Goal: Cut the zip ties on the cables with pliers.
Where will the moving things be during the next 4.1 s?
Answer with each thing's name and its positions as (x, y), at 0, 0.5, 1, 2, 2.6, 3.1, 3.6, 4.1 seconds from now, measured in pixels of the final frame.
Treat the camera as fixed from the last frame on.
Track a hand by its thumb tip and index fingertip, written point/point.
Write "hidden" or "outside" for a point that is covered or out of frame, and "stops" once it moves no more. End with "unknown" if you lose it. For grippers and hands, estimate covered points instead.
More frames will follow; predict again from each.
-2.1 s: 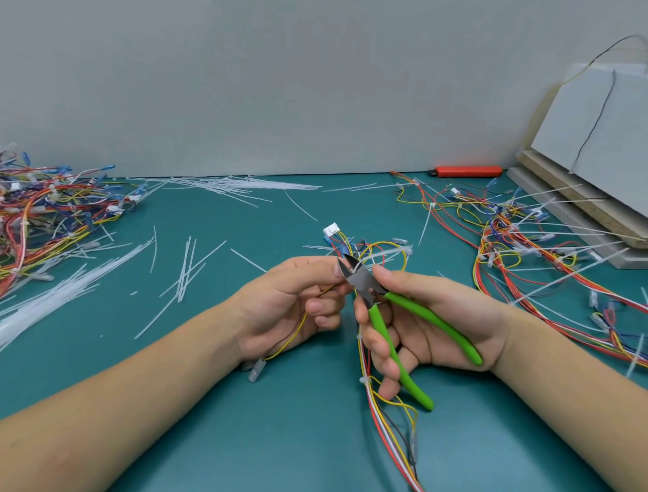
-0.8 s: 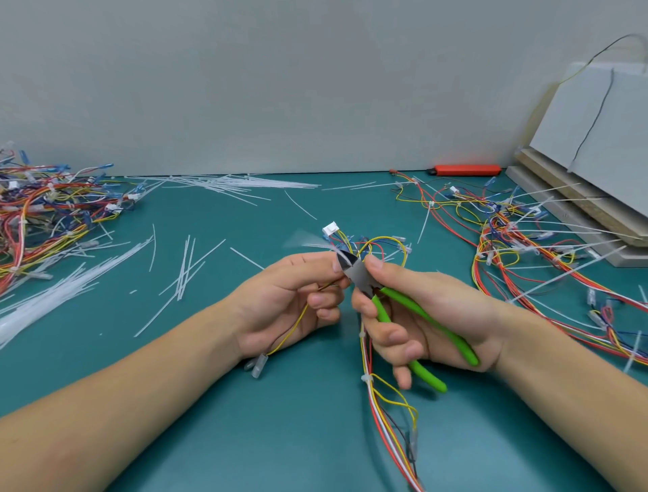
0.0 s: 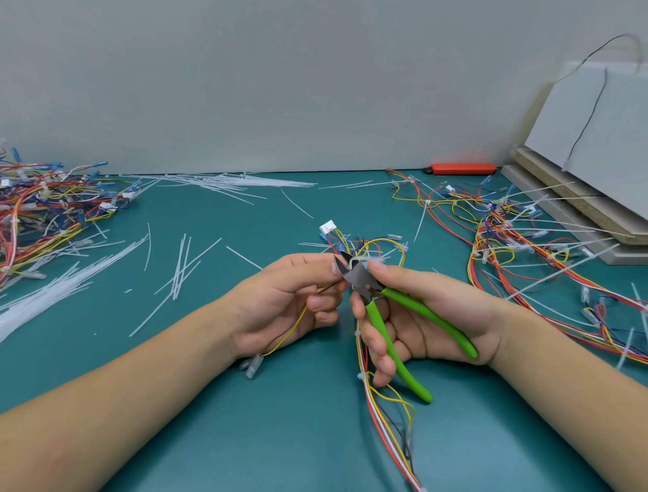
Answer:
right hand: (362, 264)/(350, 317) (360, 257)/(363, 315) (364, 265)/(351, 323) (364, 267)/(345, 317) (358, 260)/(364, 314) (364, 265)/(346, 321) (360, 260)/(364, 311) (362, 265)/(350, 320)

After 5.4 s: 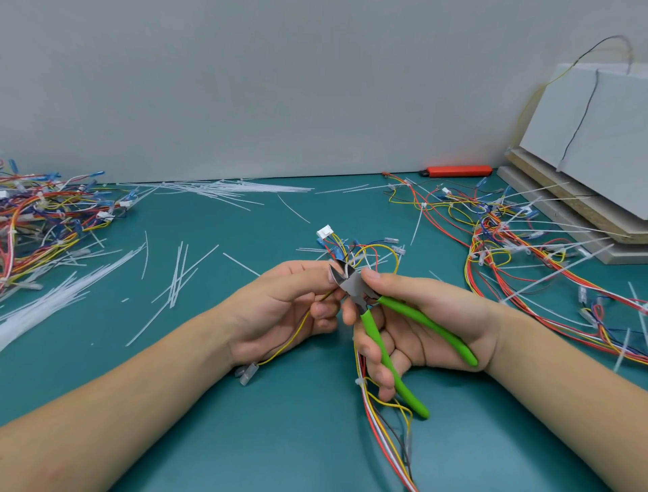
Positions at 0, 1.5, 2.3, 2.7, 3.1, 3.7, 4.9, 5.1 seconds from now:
left hand: (349, 279)/(350, 295) (345, 282)/(342, 293) (342, 285)/(336, 293) (347, 285)/(342, 297) stops
right hand: (357, 273)/(342, 322) (355, 276)/(347, 330) (351, 270)/(358, 322) (360, 280)/(342, 328) (356, 279)/(350, 328) (359, 275)/(344, 329) (355, 276)/(337, 326) (352, 277)/(339, 325)

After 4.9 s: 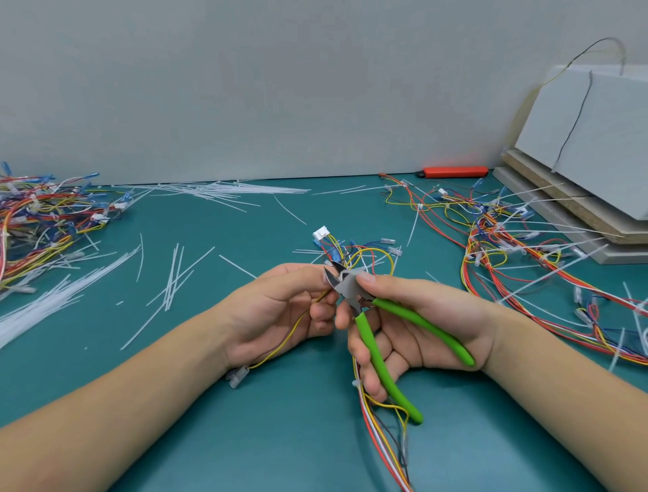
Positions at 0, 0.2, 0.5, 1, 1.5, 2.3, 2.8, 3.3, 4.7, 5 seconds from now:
right hand: (351, 278)/(333, 328) (348, 279)/(335, 328) (348, 273)/(358, 326) (351, 277)/(332, 326) (348, 268)/(355, 320) (347, 272)/(345, 322) (350, 275)/(339, 331) (349, 268)/(354, 320) (352, 279)/(346, 330) (354, 279)/(344, 330)

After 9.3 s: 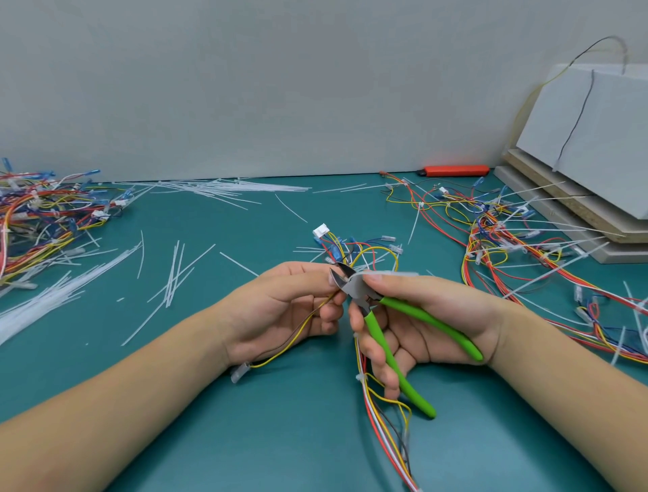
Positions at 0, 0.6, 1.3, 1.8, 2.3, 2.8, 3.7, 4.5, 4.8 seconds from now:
right hand: (357, 276)/(349, 330) (354, 274)/(346, 328) (354, 274)/(351, 329) (357, 272)/(346, 328) (355, 272)/(347, 326) (358, 274)/(345, 326) (352, 270)/(365, 324) (352, 270)/(359, 324) (352, 271)/(345, 326)

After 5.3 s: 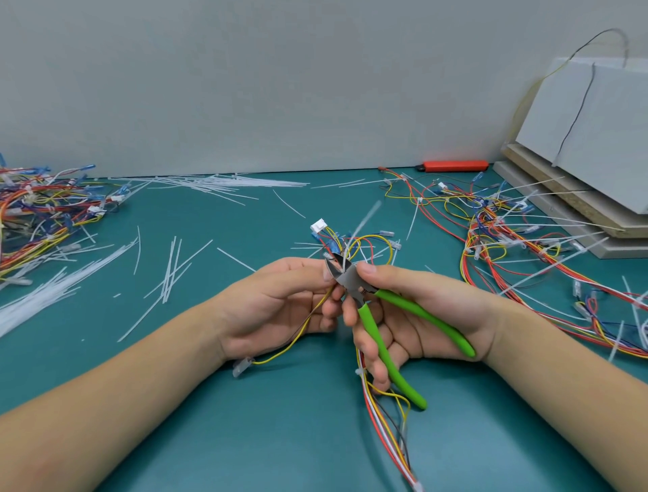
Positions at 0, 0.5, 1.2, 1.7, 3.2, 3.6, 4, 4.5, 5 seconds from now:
right hand: (351, 267)/(342, 323) (352, 270)/(353, 325) (359, 274)/(344, 321) (350, 265)/(359, 316) (350, 272)/(335, 321) (345, 272)/(341, 323) stops

